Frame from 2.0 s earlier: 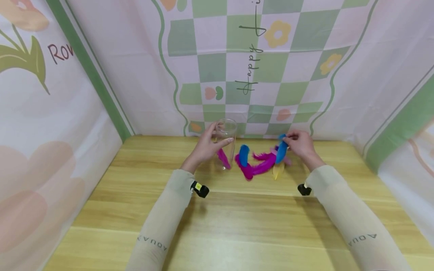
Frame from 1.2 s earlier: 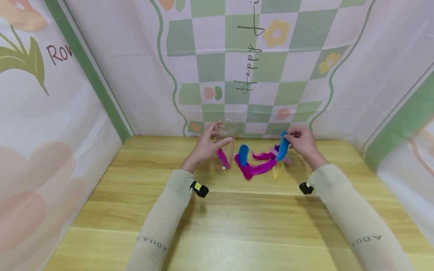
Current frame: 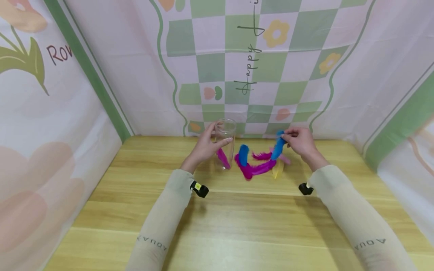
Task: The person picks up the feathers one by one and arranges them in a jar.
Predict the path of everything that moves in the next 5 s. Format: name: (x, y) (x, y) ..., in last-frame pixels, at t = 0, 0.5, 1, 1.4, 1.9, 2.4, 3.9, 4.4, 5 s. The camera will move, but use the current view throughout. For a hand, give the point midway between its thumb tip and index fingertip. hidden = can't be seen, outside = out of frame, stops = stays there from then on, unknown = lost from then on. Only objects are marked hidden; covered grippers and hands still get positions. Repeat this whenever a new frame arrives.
bright blue feather: (278, 147) (275, 146) (273, 145) (273, 144) (272, 144) (272, 143) (269, 142) stops
right hand: (292, 134) (289, 132) (288, 132) (287, 131) (287, 131) (286, 131) (285, 129) stops

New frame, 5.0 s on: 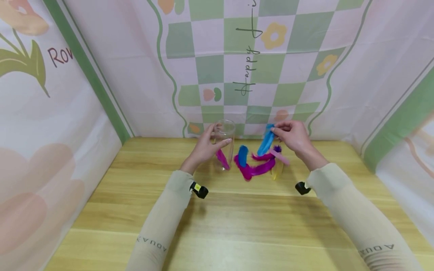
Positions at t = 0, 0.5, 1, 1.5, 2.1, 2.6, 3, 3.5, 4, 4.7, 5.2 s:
bright blue feather: (266, 142) (265, 141) (264, 141) (263, 141) (262, 140) (262, 139) (261, 138) (260, 138) stops
right hand: (281, 128) (280, 127) (279, 126) (279, 127) (278, 126) (278, 126) (277, 126) (276, 125) stops

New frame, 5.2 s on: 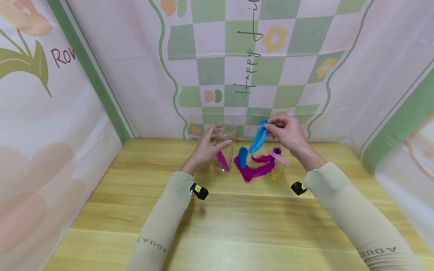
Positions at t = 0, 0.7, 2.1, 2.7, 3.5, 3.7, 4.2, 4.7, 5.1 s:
bright blue feather: (258, 138) (258, 136) (256, 136) (254, 135) (253, 133) (252, 132) (250, 129) (247, 127) (246, 125)
right hand: (274, 124) (274, 123) (272, 122) (270, 120) (268, 118) (267, 118) (265, 115) (264, 113) (263, 111)

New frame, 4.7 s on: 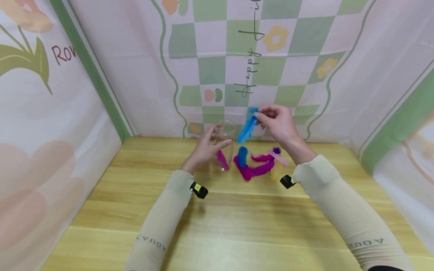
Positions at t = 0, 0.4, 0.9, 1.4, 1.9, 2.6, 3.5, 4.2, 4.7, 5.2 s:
bright blue feather: (248, 126) (247, 125) (245, 123) (242, 121) (240, 116) (239, 114) (236, 117) (234, 119) (232, 123) (230, 121)
right hand: (264, 113) (263, 111) (262, 109) (261, 107) (260, 103) (258, 101) (254, 104) (252, 107) (249, 110) (247, 109)

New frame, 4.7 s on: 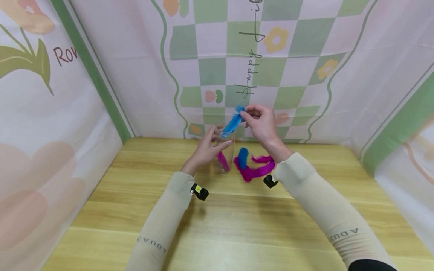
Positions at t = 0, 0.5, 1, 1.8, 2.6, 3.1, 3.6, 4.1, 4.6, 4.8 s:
bright blue feather: (233, 123) (231, 122) (229, 126) (227, 130) (228, 131) (228, 132) (228, 138) (225, 161) stops
right hand: (250, 111) (248, 110) (244, 114) (243, 118) (241, 121) (240, 122) (240, 123) (240, 123) (244, 124) (246, 127)

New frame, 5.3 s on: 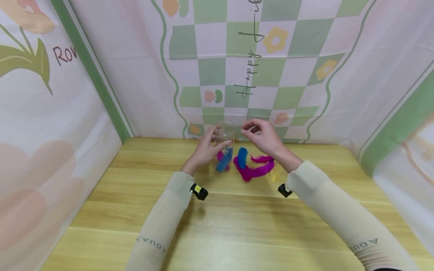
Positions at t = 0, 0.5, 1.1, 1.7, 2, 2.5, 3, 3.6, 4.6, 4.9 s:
right hand: (250, 130) (255, 133) (263, 137) (269, 140) (272, 142) (276, 144) (279, 146) (282, 148) (289, 152) (289, 154)

